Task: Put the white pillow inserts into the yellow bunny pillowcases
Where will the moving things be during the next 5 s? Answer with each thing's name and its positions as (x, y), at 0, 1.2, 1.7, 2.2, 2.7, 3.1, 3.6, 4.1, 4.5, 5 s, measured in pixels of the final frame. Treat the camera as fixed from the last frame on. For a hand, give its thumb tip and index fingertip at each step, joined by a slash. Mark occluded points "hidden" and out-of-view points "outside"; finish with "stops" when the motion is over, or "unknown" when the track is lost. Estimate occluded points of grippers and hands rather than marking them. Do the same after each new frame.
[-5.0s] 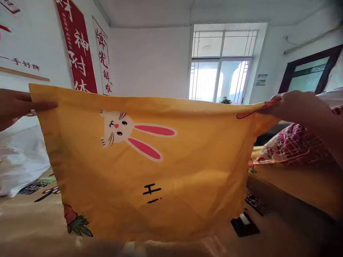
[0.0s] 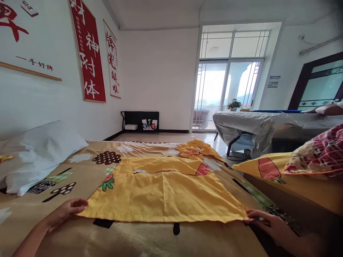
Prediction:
yellow bunny pillowcase: (165, 190) (164, 190) (163, 191) (163, 188) (164, 196) (162, 199) (162, 198) stops

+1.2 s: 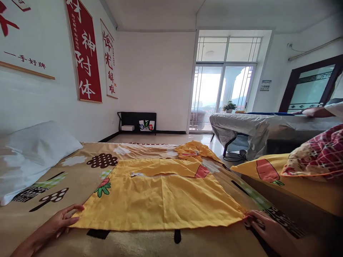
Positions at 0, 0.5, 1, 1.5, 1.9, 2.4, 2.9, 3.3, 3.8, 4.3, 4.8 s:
yellow bunny pillowcase: (162, 194) (162, 195) (162, 192) (163, 201) (161, 203) (161, 202) (163, 201) (162, 203) (162, 201) (161, 200) (162, 202)

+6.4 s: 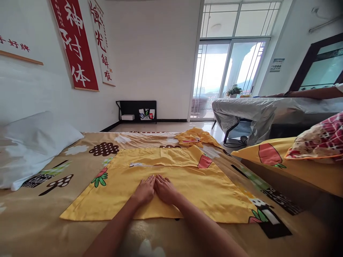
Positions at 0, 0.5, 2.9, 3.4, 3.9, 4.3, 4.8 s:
yellow bunny pillowcase: (159, 182) (161, 195) (161, 202) (160, 200) (159, 198) (161, 199) (160, 206)
left hand: (153, 187)/(155, 178) (108, 177)/(110, 171) unknown
right hand: (157, 186)/(153, 178) (201, 177)/(198, 170) unknown

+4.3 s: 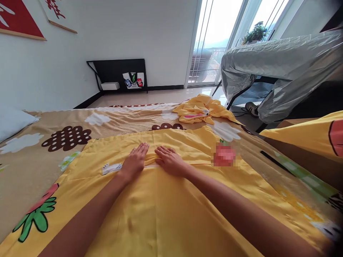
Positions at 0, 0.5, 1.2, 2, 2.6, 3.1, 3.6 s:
yellow bunny pillowcase: (157, 189) (157, 191) (155, 185) (155, 181) (157, 181) (155, 175) (160, 173)
right hand: (156, 162)/(153, 152) (206, 133)/(207, 127) (213, 127)/(214, 127) (201, 138)/(201, 130) (180, 156)/(180, 146) (205, 157)/(199, 149) (149, 183)/(145, 177)

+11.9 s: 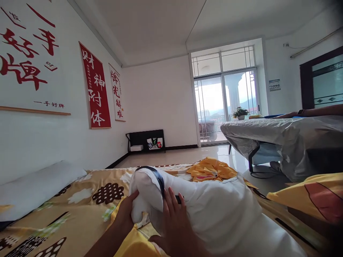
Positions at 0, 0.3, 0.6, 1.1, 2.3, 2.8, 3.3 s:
yellow bunny pillowcase: (137, 243) (137, 243) (137, 243) (163, 247) hidden (129, 241) (132, 232)
white pillow insert: (209, 214) (215, 215) (212, 207) (218, 176) (213, 215) (186, 216) (196, 211)
left hand: (142, 191)/(145, 190) (148, 191)/(150, 187) (143, 182)/(146, 188) outside/(186, 252) unknown
right hand: (153, 227)/(160, 198) (163, 210)/(163, 197) (178, 190)/(172, 181) (178, 163)/(171, 158) (176, 206)/(171, 207) (170, 203)/(166, 205) (172, 197)/(169, 197)

